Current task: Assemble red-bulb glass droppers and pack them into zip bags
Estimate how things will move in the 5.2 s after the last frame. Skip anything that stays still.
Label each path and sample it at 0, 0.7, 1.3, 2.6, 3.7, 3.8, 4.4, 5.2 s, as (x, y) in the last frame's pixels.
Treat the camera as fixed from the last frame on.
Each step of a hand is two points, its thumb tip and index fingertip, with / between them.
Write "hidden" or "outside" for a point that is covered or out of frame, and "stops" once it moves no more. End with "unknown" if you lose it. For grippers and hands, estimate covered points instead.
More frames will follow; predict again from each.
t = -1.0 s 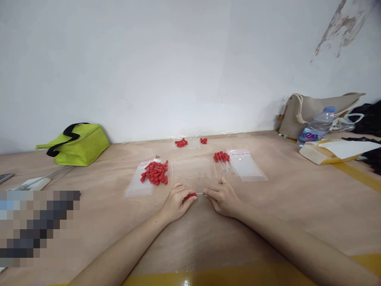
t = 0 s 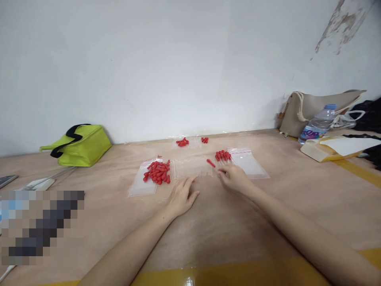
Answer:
red rubber bulb: hidden hidden hidden (193, 186) (194, 194) (195, 195) (198, 175) (216, 156)
glass dropper tube: hidden hidden hidden (204, 184) (203, 192) (204, 193) (208, 179) (219, 163)
left hand: (197, 192)/(198, 177) (199, 193)/(201, 189) (171, 179)/(167, 177) (194, 187)/(196, 187) (199, 196)/(200, 196) (199, 197)/(200, 196) (193, 191)/(196, 179) (195, 192)/(198, 190)
right hand: (220, 172)/(219, 175) (217, 162)/(219, 163) (216, 164)/(217, 165) (211, 186)/(208, 187) (209, 193)/(207, 195) (208, 193)/(207, 197) (211, 179)/(212, 183) (217, 161)/(220, 161)

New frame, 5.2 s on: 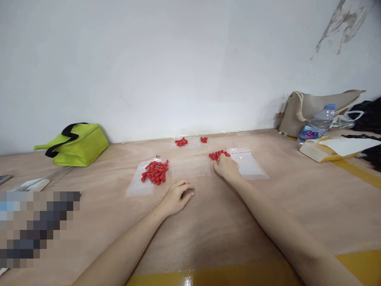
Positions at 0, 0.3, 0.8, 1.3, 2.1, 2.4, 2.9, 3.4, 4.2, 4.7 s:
red rubber bulb: hidden hidden hidden hidden (192, 191) (191, 188) (192, 188) (193, 193) (193, 193) (212, 154)
glass dropper tube: hidden hidden hidden hidden (203, 184) (200, 188) (201, 187) (202, 191) (201, 192) (216, 161)
left hand: (193, 193)/(197, 191) (193, 193)/(197, 190) (183, 183)/(183, 184) (165, 175)/(160, 176) (193, 192)/(196, 192) (192, 189)/(194, 190) (193, 191)/(196, 189) (196, 194)/(198, 196) (196, 194)/(199, 194) (195, 192)/(195, 193)
right hand: (216, 161)/(219, 161) (214, 162)/(216, 163) (214, 164)/(216, 166) (215, 161)/(218, 163) (210, 186)/(205, 185) (209, 189)/(204, 188) (208, 189)/(203, 189) (208, 190)/(205, 193) (205, 193)/(203, 195) (216, 159)/(217, 157)

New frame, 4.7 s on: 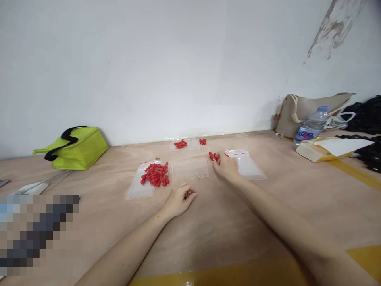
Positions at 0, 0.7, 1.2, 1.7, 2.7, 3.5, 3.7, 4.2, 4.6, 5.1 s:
red rubber bulb: hidden hidden hidden (172, 172) (191, 186) (191, 191) (191, 191) (191, 193) stops
left hand: (195, 193)/(195, 194) (195, 195)/(195, 196) (170, 179)/(166, 177) (173, 176)/(171, 176) (192, 188)/(195, 188) (194, 193)/(196, 193) (194, 193)/(196, 193) (195, 194)/(197, 194) (196, 196)/(197, 195) (194, 195)/(196, 192)
right hand: (215, 160)/(216, 159) (210, 163)/(211, 165) (209, 165)/(211, 169) (209, 160)/(212, 163) (210, 189)/(205, 189) (211, 190)/(202, 191) (212, 191)/(203, 190) (210, 191)/(203, 192) (208, 193)/(203, 194) (206, 193)/(206, 194)

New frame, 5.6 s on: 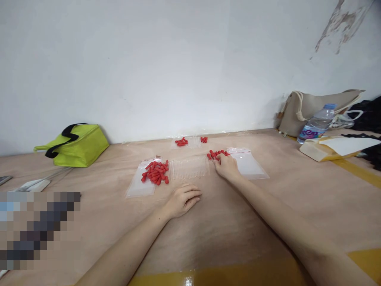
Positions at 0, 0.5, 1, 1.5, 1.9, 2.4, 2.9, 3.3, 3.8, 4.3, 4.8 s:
red rubber bulb: hidden hidden hidden (176, 176) (192, 190) (192, 189) (196, 194) (196, 199) (197, 192) (205, 153) (206, 156)
glass dropper tube: hidden hidden hidden hidden (206, 185) (203, 187) (204, 192) (204, 196) (202, 192) (209, 161) (209, 162)
left hand: (199, 199)/(203, 196) (199, 200)/(206, 193) (173, 181)/(170, 178) (174, 183)/(176, 173) (193, 191)/(196, 190) (195, 191)/(196, 190) (197, 196)/(200, 196) (199, 201)/(200, 199) (196, 194)/(199, 191) (193, 193)/(196, 190) (193, 192)/(196, 191)
right hand: (216, 159)/(217, 158) (211, 161)/(214, 163) (211, 165)/(213, 167) (215, 170)/(214, 171) (215, 188)/(210, 186) (213, 189)/(208, 188) (213, 191)/(207, 192) (212, 194)/(207, 196) (208, 193)/(209, 194) (210, 160)/(210, 160) (207, 160)/(209, 163)

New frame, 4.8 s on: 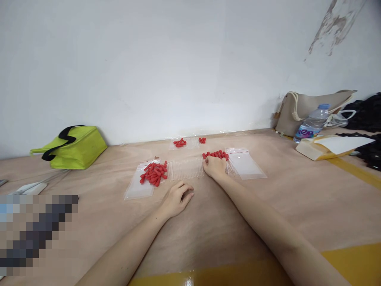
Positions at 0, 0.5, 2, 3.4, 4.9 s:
red rubber bulb: hidden hidden (191, 185) (194, 195) (209, 156)
glass dropper tube: hidden hidden (208, 178) (201, 192) (212, 162)
right hand: (206, 161)/(207, 164) (204, 163)/(205, 164) (216, 180)/(212, 179) (208, 191)/(204, 193) (208, 158)/(212, 164)

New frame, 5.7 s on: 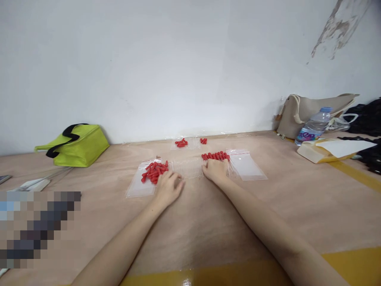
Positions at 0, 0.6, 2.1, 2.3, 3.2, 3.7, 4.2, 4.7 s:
red rubber bulb: hidden (156, 170) (194, 193) (193, 193) (191, 193) (215, 151) (211, 157) hidden
glass dropper tube: hidden hidden (201, 191) (200, 191) (198, 193) (219, 160) (214, 163) hidden
left hand: (182, 181)/(181, 180) (160, 169)/(158, 170) (196, 195)/(198, 197) (196, 195)/(196, 196) (194, 195)/(195, 195) (191, 191)/(191, 184) (191, 192)/(192, 187) (163, 180)/(158, 179)
right hand: (205, 165)/(209, 168) (207, 166)/(210, 168) (209, 190)/(205, 191) (209, 191)/(207, 193) (203, 194)/(203, 195) (220, 160)/(219, 163) (211, 160)/(214, 162) (204, 166)/(207, 169)

